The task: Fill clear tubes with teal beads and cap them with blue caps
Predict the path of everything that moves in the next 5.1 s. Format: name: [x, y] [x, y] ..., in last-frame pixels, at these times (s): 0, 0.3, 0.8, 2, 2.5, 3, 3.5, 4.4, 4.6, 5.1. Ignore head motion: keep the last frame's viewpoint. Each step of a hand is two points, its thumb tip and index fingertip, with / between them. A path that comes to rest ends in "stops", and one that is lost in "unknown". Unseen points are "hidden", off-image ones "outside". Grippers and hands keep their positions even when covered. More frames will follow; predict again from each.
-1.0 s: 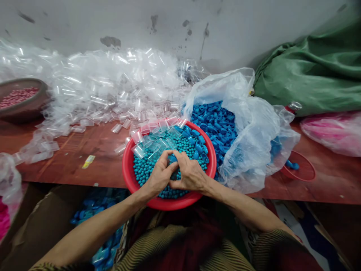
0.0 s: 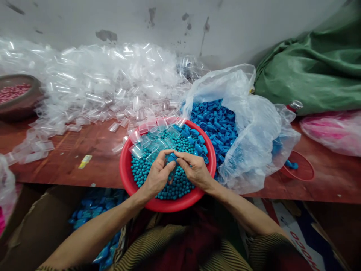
clear bead tube with blue cap: [171, 159] [171, 159] [169, 162] [118, 163] [108, 141] stops
left hand: [178, 160]/[176, 153] [177, 162]/[175, 154] [175, 163]/[174, 159] [122, 159]/[121, 152] [126, 155]/[127, 148] [169, 169]/[168, 166] [183, 163]/[181, 160] [175, 164]/[173, 162] stops
right hand: [175, 163]/[170, 154] [166, 181]/[169, 152] [167, 182]/[168, 158] [170, 173]/[167, 156] [171, 158]/[169, 157] [174, 165]/[171, 161] [199, 146]/[195, 142] [189, 161]/[184, 166] [190, 153]/[180, 153] [184, 151]/[189, 148]

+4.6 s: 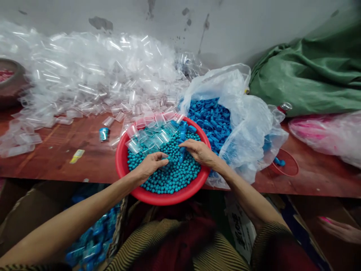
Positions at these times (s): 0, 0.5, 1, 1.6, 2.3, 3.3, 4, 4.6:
left hand: [171, 161]/[169, 158] [171, 162]/[170, 159] [170, 159]/[167, 159] [171, 159]/[169, 152] [171, 160]/[170, 149] [171, 162]/[170, 147] [172, 165]/[173, 158] [172, 161]/[171, 153]
right hand: [187, 149]/[178, 148] [182, 147]/[186, 144] [175, 154]/[171, 146] [172, 155]/[165, 152] [174, 156]/[168, 150] [174, 160]/[171, 163] [176, 166]/[181, 173] [174, 153]/[175, 144]

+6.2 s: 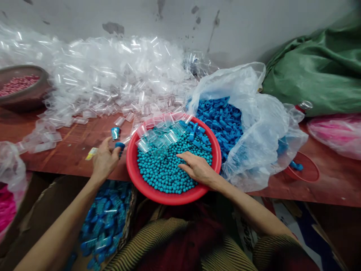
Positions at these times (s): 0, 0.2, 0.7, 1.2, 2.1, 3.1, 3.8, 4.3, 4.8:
left hand: [119, 146]/[113, 137] [141, 149]/[140, 144] [172, 157]/[172, 155] [189, 153]/[185, 154] [181, 156]/[180, 149] [191, 153]/[188, 154] [185, 152]/[184, 150] [189, 157]/[183, 158] [188, 150]/[187, 148]
right hand: [179, 166]/[175, 156] [180, 165]/[176, 158] [195, 146]/[193, 147] [193, 142]/[193, 141] [186, 150]/[182, 142] [194, 142]/[189, 136] [191, 146]/[187, 144] [193, 144]/[188, 140] [194, 143]/[189, 139]

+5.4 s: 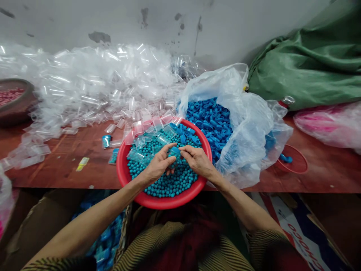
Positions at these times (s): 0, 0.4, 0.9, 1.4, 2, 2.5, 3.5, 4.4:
clear bead tube with blue cap: [114, 156] [114, 156] [114, 156] [114, 156] [114, 156] [114, 156] [108, 151] [90, 156]
clear bead tube with blue cap: [174, 154] [172, 154] [171, 154] [174, 155] [172, 158] [168, 156] [82, 146] [82, 146]
left hand: [179, 157]/[177, 145] [178, 156]/[176, 146] [176, 155]/[174, 149] [177, 159]/[176, 143] [180, 159]/[179, 153] [169, 158]/[169, 148] [109, 156]/[110, 152] [120, 142]/[120, 140]
right hand: [181, 152]/[175, 153] [179, 155]/[171, 152] [180, 156]/[174, 153] [171, 166]/[170, 144] [166, 175]/[170, 142] [183, 155]/[185, 135] [179, 164]/[175, 160] [179, 161]/[175, 157]

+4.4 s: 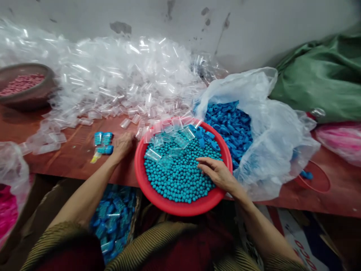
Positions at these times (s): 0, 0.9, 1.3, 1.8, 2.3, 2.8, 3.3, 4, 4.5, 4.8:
clear bead tube with blue cap: hidden [188, 170] [188, 167] [191, 164] [192, 163] [189, 163] [187, 162] [192, 164] [185, 162] [132, 148]
left hand: [135, 138]/[134, 135] [198, 165]/[195, 164] [195, 167]/[192, 163] [197, 166]/[192, 162] [196, 166]/[192, 159] [195, 166]/[193, 157] [195, 166]/[189, 157] [200, 169]/[196, 157] [187, 165]/[187, 158] [137, 149]/[135, 141]
right hand: [200, 166]/[194, 160] [211, 146]/[207, 139] [202, 146]/[198, 146] [195, 158]/[188, 145] [198, 163]/[187, 157] [197, 167]/[188, 160] [199, 161]/[194, 150] [183, 181]/[189, 154] [181, 184]/[186, 152] [192, 169]/[189, 153]

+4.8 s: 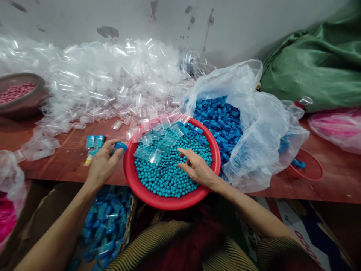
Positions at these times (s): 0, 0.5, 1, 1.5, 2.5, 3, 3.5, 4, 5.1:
clear bead tube with blue cap: hidden hidden hidden [166, 167] [179, 167] [175, 164] [175, 159] stops
left hand: [124, 149]/[122, 142] [163, 148]/[163, 145] [169, 154]/[170, 149] [168, 157]/[169, 154] [189, 166]/[186, 164] [181, 162]/[178, 159] [181, 163]/[177, 161] [176, 160]/[175, 147] [178, 161]/[176, 153]
right hand: [179, 165]/[176, 150] [191, 148]/[190, 146] [195, 147]/[191, 139] [197, 149]/[192, 143] [189, 141]/[192, 139] [186, 150]/[181, 141] [180, 158]/[171, 152] [180, 158]/[172, 153] [183, 160]/[178, 150]

